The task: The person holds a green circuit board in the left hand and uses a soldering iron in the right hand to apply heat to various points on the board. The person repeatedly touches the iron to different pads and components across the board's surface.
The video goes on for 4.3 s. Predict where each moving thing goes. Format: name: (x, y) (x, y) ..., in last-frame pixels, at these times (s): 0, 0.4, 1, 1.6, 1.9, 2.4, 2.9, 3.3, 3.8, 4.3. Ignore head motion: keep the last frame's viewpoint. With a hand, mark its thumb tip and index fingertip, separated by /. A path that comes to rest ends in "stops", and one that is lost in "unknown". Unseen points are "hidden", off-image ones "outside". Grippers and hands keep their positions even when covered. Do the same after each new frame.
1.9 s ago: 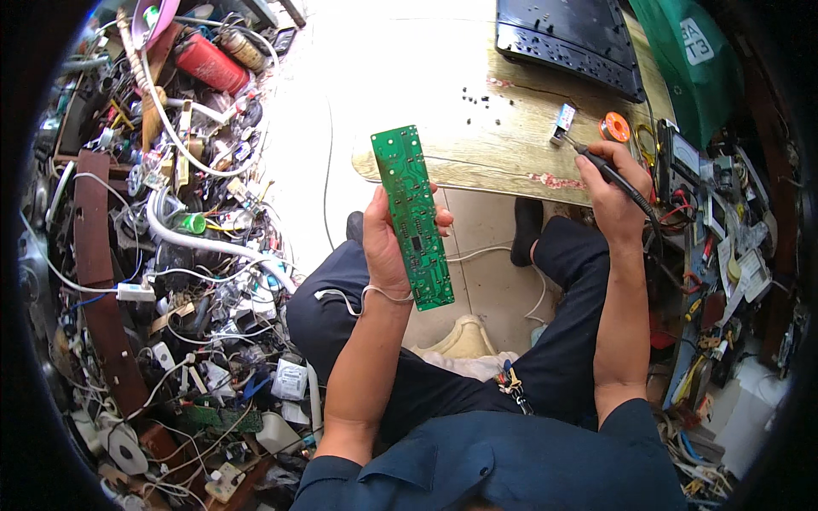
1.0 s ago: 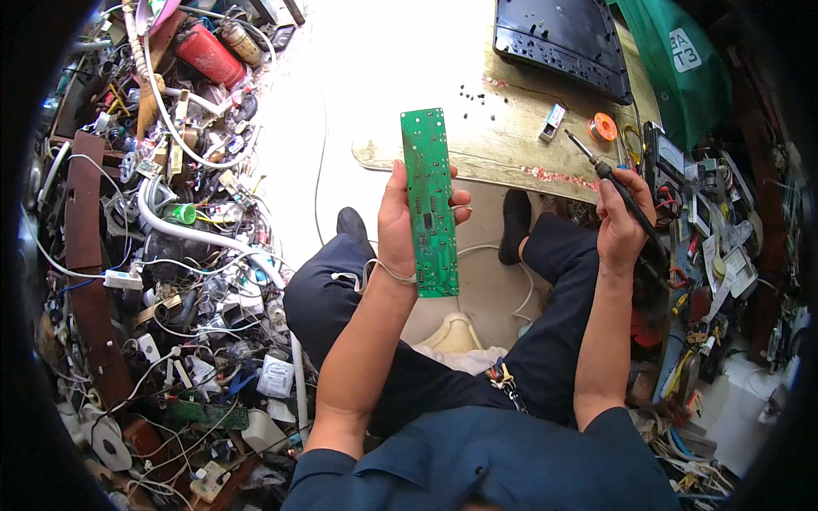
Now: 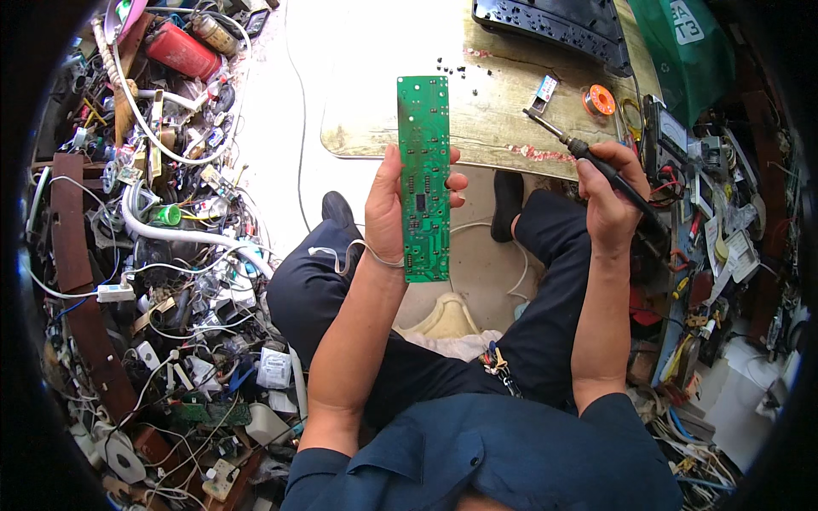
green circuit board: (424, 180) (418, 166) (412, 170) (424, 173) (428, 164) (433, 167) (429, 182) (428, 189) (437, 195) (459, 207)
black-handled soldering iron: (597, 162) (595, 163) (588, 162) (586, 163) (587, 164) (584, 165) (585, 164) (587, 163) (598, 164) (569, 170)
left hand: (379, 147)/(435, 136) (364, 139)/(431, 124) (362, 141)/(420, 124) (371, 145)/(437, 134) (368, 138)/(441, 129) (386, 133)/(443, 117) (402, 138)/(434, 102) (402, 136)/(439, 104) (415, 139)/(457, 120) (443, 152)/(477, 139)
right hand: (583, 163)/(592, 147) (580, 164)/(589, 148) (573, 162)/(581, 146) (570, 166)/(580, 150) (571, 167)/(580, 153) (569, 168)/(578, 154) (569, 167)/(577, 151) (574, 167)/(582, 149) (583, 167)/(595, 146) (555, 167)/(561, 155)

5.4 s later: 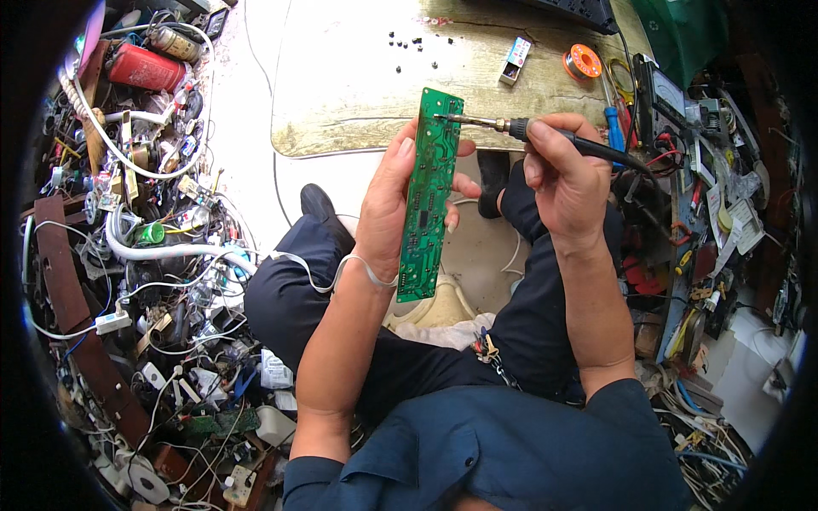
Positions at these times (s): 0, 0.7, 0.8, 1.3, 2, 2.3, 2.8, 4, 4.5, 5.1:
black-handled soldering iron: (546, 135) (543, 136) (546, 137) (548, 136) (548, 131) (546, 131) (541, 130) (555, 133) (536, 165) (538, 166)
left hand: (402, 138)/(438, 117) (405, 137)/(441, 119) (406, 136)/(442, 118) (404, 137)/(440, 117) (405, 136)/(434, 112) (403, 136)/(432, 114) (402, 135)/(430, 111) (379, 134)/(435, 125) stops
right hand: (537, 127)/(537, 122) (536, 129)/(537, 124) (539, 128)/(539, 123) (538, 127)/(545, 124) (541, 118)/(543, 119) (541, 117)/(544, 118) (535, 117)/(539, 118) (542, 131)/(555, 120) (512, 168)/(536, 149) (512, 167)/(537, 149)

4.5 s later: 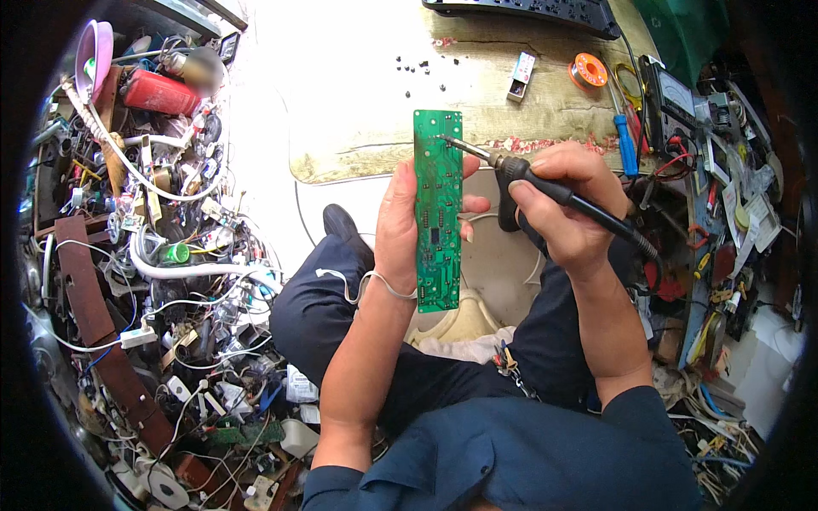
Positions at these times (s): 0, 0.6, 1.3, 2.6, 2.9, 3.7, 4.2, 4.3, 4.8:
black-handled soldering iron: (543, 185) (545, 186) (541, 186) (541, 186) (545, 189) (538, 195) (536, 195) stops
left hand: (397, 165)/(447, 153) (392, 164)/(448, 153) (394, 164)/(451, 155) (398, 164)/(449, 153) (397, 163)/(446, 152) (394, 162)/(446, 152) (398, 161)/(444, 150) (400, 161)/(439, 149) (399, 160)/(425, 143)
right hand: (520, 190)/(542, 169) (520, 189)/(543, 170) (515, 190)/(535, 168) (519, 188)/(540, 170) (521, 193)/(545, 168) (514, 198)/(535, 174) (511, 201)/(531, 175) stops

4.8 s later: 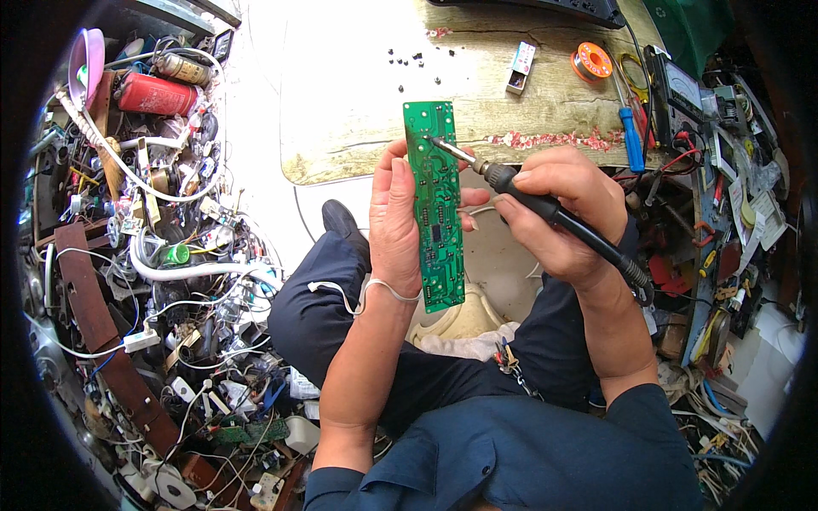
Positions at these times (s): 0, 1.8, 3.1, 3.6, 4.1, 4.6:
green circuit board: (436, 208) (434, 196) stops
left hand: (392, 160)/(420, 141) (395, 142)/(431, 127) (378, 146)/(439, 134) (377, 148)/(440, 134) (381, 147)/(440, 132) (391, 146)/(433, 128)
right hand: (509, 200)/(525, 177) (494, 188)/(510, 172) (493, 195)/(517, 169) (495, 191)/(514, 172) stops

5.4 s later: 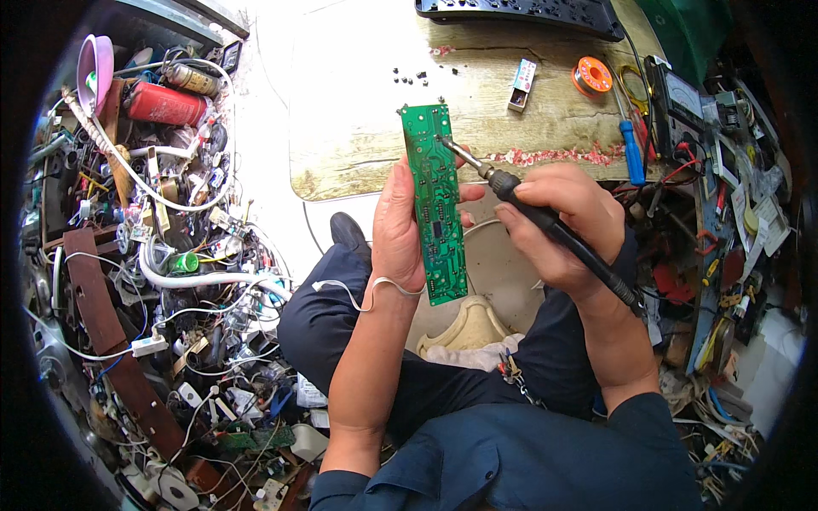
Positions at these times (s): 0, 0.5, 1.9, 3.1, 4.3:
green circuit board: (436, 206) (433, 204) (373, 183) (414, 213) (438, 196)
black-handled soldering iron: (534, 212) (532, 216) (590, 201) (532, 211) (605, 165)
left hand: (393, 163)/(435, 143) (383, 166)/(437, 143) (311, 150)/(365, 113) (372, 185)/(416, 157) (456, 207)/(427, 166)
right hand: (506, 208)/(524, 190) (505, 215)/(523, 192) (562, 201)/(595, 185) (507, 218)/(527, 196) (605, 172)/(607, 141)

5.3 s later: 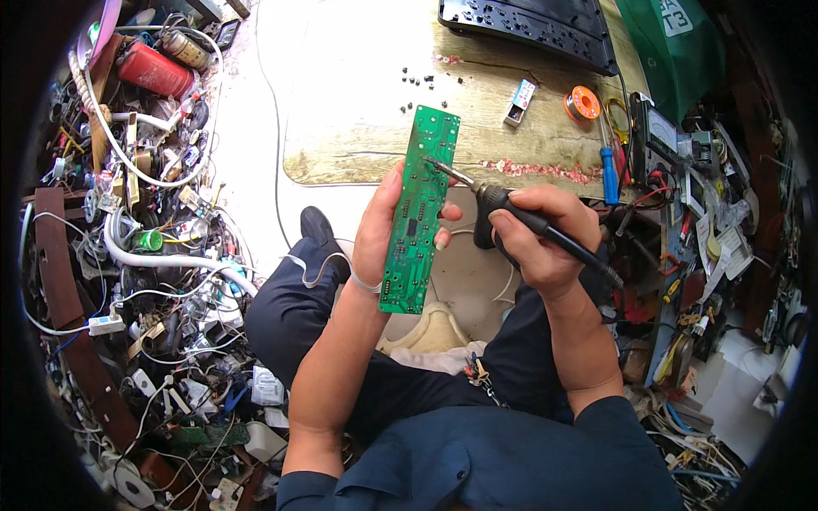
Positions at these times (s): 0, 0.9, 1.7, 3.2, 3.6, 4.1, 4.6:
black-handled soldering iron: (523, 216) (530, 196) (536, 185) (534, 184) (534, 182) stops
left hand: (386, 170)/(429, 157) (397, 170)/(428, 149) stops
right hand: (498, 217)/(517, 195) (510, 198)/(524, 181) (524, 184)/(529, 171) (521, 181)/(525, 168) (522, 178)/(527, 168) (527, 175)/(528, 165) (531, 171)/(528, 166)

